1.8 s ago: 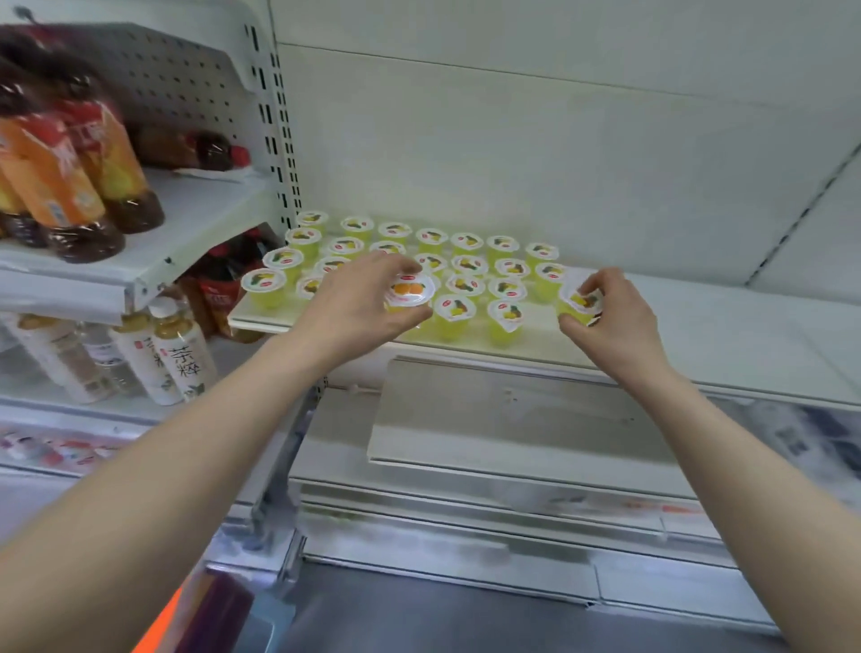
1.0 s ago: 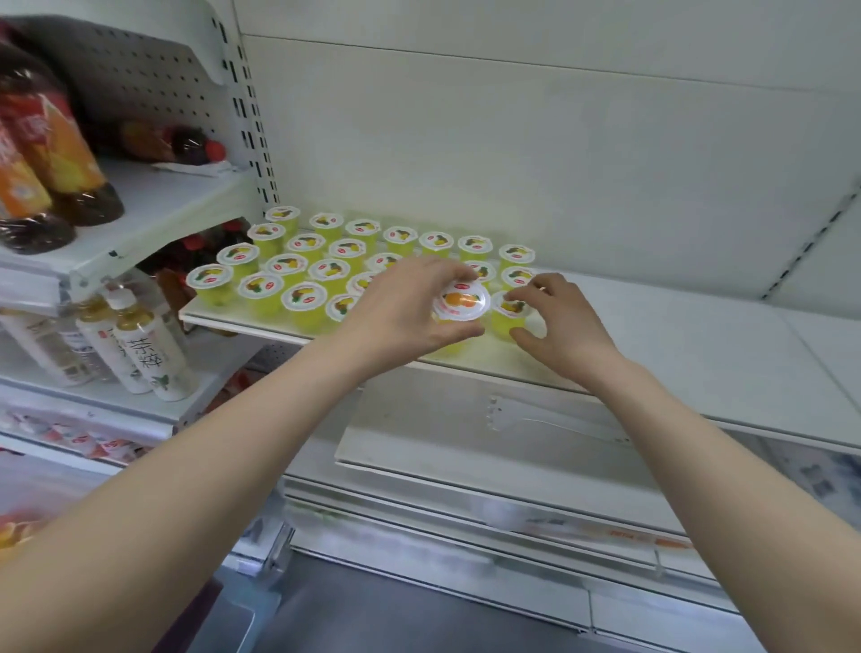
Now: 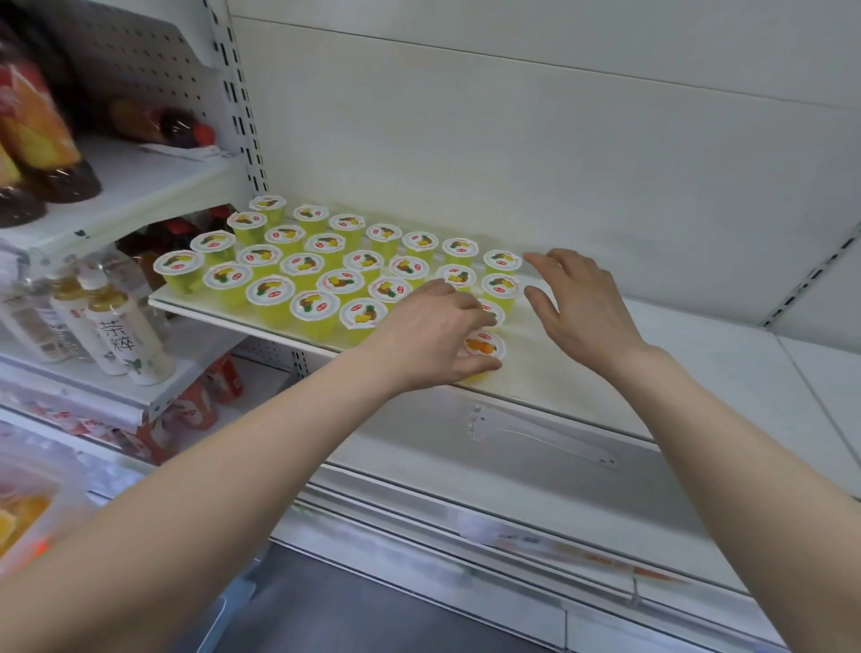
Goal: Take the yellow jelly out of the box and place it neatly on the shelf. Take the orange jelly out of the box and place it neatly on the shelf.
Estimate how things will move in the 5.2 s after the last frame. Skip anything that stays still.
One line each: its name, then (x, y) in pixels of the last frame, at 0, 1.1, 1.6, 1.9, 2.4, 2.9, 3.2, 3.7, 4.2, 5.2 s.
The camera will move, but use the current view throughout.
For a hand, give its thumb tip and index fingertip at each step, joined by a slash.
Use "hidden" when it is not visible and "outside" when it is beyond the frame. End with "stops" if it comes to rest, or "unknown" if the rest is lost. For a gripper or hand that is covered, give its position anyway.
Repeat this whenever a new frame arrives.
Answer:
orange jelly cup: hidden hidden hidden hidden outside outside outside outside (259, 297) (549, 275)
orange jelly cup: hidden hidden hidden hidden hidden hidden outside outside (88, 340) (442, 224)
left hand: (498, 359)/(488, 321) outside outside outside outside outside outside outside (144, 368)/(153, 296) (464, 245)/(441, 205)
right hand: (533, 289)/(533, 260) (32, 416)/(32, 372) outside outside outside outside outside (16, 443)/(12, 398) (278, 308)/(295, 274) (538, 286)/(548, 273)

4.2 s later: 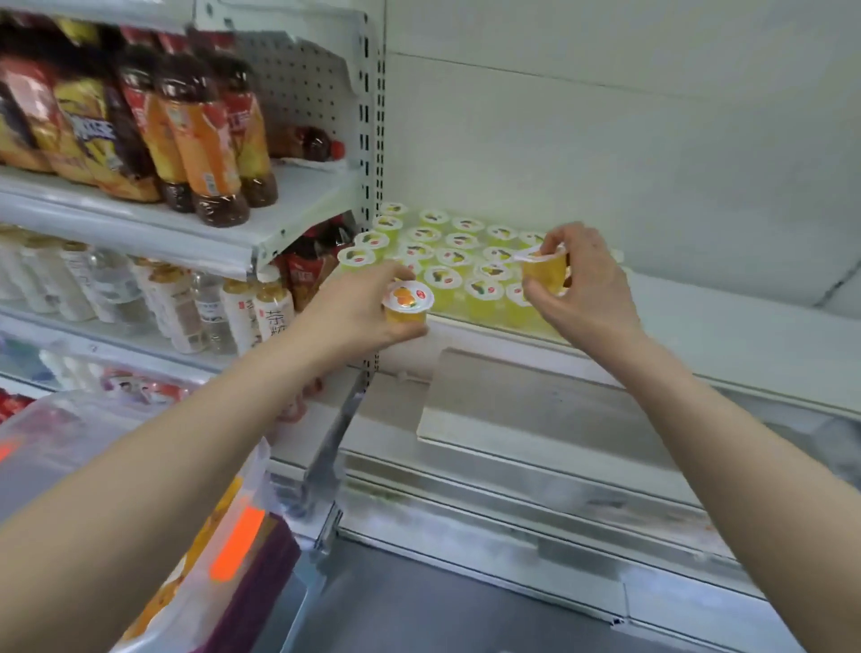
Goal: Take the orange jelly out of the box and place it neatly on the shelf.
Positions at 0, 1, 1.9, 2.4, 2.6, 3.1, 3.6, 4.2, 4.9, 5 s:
orange jelly cup: (542, 268) (646, 269) stops
orange jelly cup: (406, 303) (593, 224) (668, 252) (657, 287) (660, 286) (653, 288) stops
left hand: (427, 328)/(415, 274) (621, 237)/(594, 206) (684, 268)/(671, 238) (670, 302)/(654, 269) (677, 301)/(656, 265) (581, 242)/(568, 219) (281, 320)/(270, 293) (78, 553)/(71, 540) (87, 574)/(85, 538) (95, 570)/(92, 534)
right hand: (527, 280)/(543, 254) (646, 274)/(653, 264) (683, 274)/(678, 252) (692, 272)/(688, 250) (693, 266)/(690, 243) (627, 236)/(620, 209) (388, 309)/(381, 277) (206, 488)/(171, 470) (180, 524)/(157, 503) (174, 512)/(147, 493)

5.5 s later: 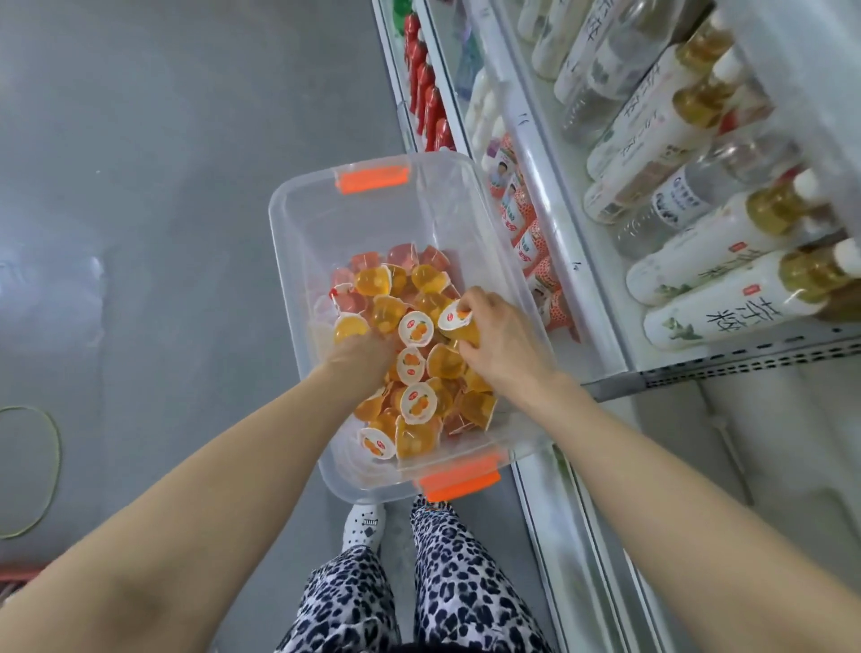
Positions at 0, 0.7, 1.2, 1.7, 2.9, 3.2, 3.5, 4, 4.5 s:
orange jelly cup: (459, 320) (690, 452) outside hidden outside outside stops
orange jelly cup: hidden (519, 396) outside hidden hidden outside outside stops
left hand: (378, 365)/(390, 333) (522, 450)/(533, 382) outside unknown
right hand: (457, 336)/(461, 301) (672, 506)/(718, 460) unknown

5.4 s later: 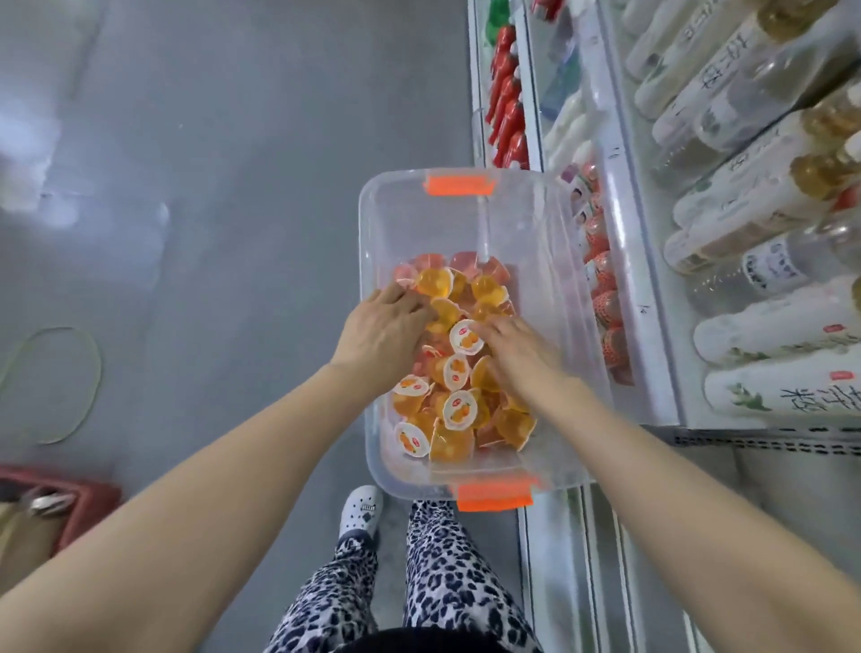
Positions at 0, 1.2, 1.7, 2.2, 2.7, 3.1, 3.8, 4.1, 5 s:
orange jelly cup: (467, 338) (512, 334) (641, 411) outside hidden hidden hidden hidden hidden
orange jelly cup: hidden hidden (486, 369) outside hidden hidden hidden hidden hidden
left hand: (432, 326)/(442, 302) (443, 375)/(477, 345) (488, 393)/(494, 341) outside unknown
right hand: (496, 358)/(473, 316) (503, 347)/(516, 310) (615, 409)/(652, 361) outside unknown

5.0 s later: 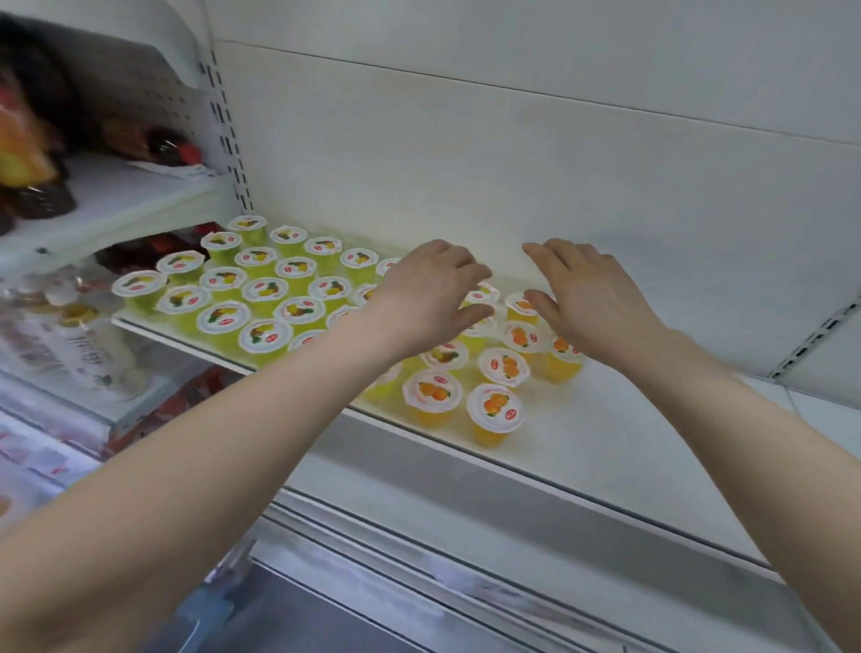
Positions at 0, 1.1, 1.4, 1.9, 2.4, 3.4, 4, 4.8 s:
orange jelly cup: hidden hidden outside outside outside outside (300, 432) (560, 396)
orange jelly cup: hidden hidden hidden hidden hidden outside (152, 443) (406, 390)
left hand: (491, 306)/(483, 272) outside outside outside outside outside (162, 473)/(166, 424) (435, 424)/(408, 362)
right hand: (534, 293)/(537, 249) outside outside outside outside outside (291, 462)/(301, 398) (548, 410)/(556, 389)

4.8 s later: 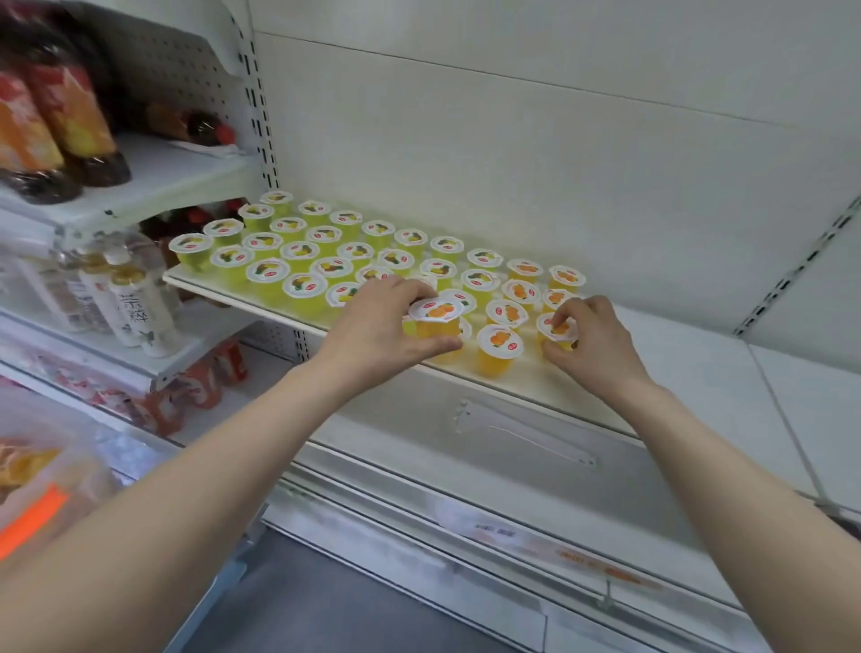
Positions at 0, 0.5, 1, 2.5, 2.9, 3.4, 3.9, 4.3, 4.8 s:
orange jelly cup: (435, 316) (537, 334) (560, 361) hidden hidden hidden hidden hidden hidden
orange jelly cup: hidden hidden hidden hidden hidden hidden (0, 477) outside (10, 416)
left hand: (459, 340)/(435, 297) (549, 360)/(541, 311) (564, 384)/(549, 346) outside outside outside outside outside outside
right hand: (546, 346)/(553, 329) (587, 311)/(587, 303) (590, 308)/(585, 284) (29, 432)/(40, 397) outside (21, 484)/outside (13, 488)/outside outside (9, 437)/(9, 409)

